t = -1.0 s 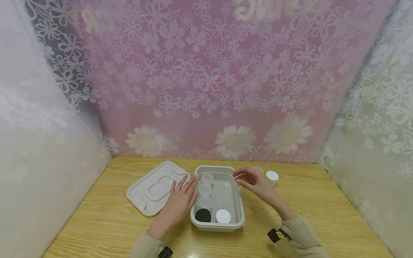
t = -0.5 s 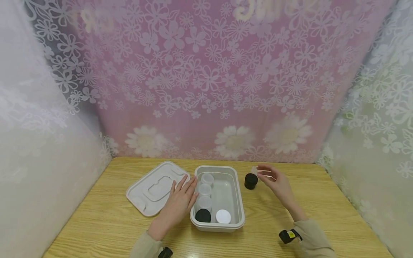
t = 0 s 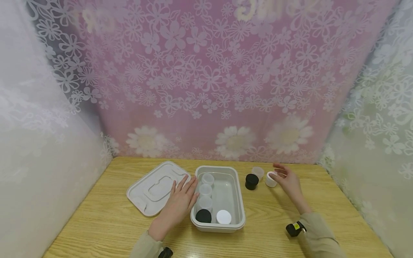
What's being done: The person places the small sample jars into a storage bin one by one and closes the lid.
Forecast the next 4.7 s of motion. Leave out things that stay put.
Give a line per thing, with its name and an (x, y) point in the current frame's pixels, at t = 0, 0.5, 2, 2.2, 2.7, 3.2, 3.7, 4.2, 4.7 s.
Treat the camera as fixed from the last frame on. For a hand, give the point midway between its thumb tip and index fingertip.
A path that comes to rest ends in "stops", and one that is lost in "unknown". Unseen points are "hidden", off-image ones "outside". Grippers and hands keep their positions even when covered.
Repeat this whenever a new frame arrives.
small white-lidded jar: (272, 178) (272, 178) (250, 169) (242, 170) (230, 182) (225, 193) (221, 198) (221, 203) (222, 203)
right hand: (275, 168) (275, 174) (254, 167) (246, 169) (232, 181) (227, 193) (226, 199) (226, 204) (226, 196)

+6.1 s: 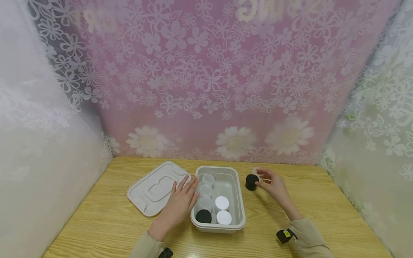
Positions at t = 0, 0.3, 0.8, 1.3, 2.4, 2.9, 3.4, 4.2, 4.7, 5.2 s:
small black jar: (252, 182) (252, 182) (247, 184) (249, 176) (228, 175) (222, 183) (220, 190) stops
right hand: (260, 176) (258, 177) (251, 181) (253, 174) (232, 174) (226, 183) (224, 189) (227, 180) (240, 166) (258, 163)

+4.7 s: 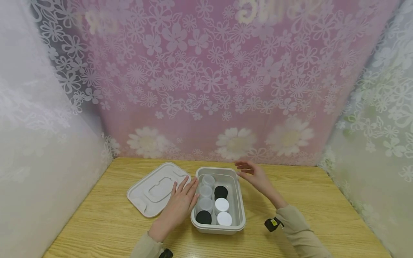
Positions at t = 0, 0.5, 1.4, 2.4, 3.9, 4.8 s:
small clear jar: (258, 174) (258, 174) (257, 175) (244, 162) (223, 178) (222, 181)
right hand: (240, 167) (258, 164) (261, 172) (247, 160) (226, 178) (226, 180)

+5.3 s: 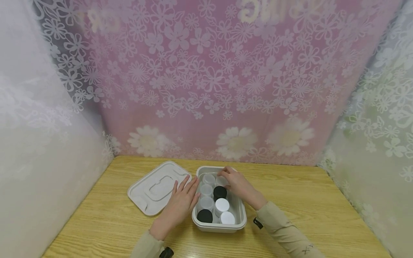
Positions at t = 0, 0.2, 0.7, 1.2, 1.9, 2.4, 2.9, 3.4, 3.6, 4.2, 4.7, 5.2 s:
white plastic bin lid: (160, 188) (160, 188) (160, 188) (160, 188) (160, 188) (160, 188) (157, 188) (149, 183) (149, 179) (168, 166) (187, 163) (203, 159)
right hand: (225, 181) (226, 181) (228, 173) (216, 170) (170, 198) (171, 209) (170, 204) (169, 197) (171, 192) (196, 174) (217, 168) (232, 159)

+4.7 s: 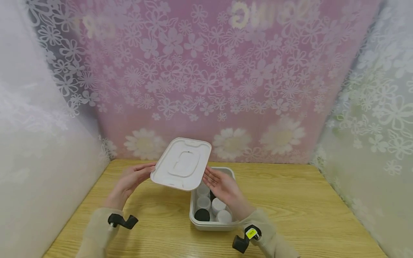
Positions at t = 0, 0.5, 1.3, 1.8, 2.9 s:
white plastic bin lid: (183, 163) (199, 160) (205, 157) (210, 151) (207, 155)
left hand: (161, 165) (177, 164) (183, 163) (186, 162) (189, 168)
right hand: (213, 168) (227, 159) (232, 157) (236, 153) (237, 154)

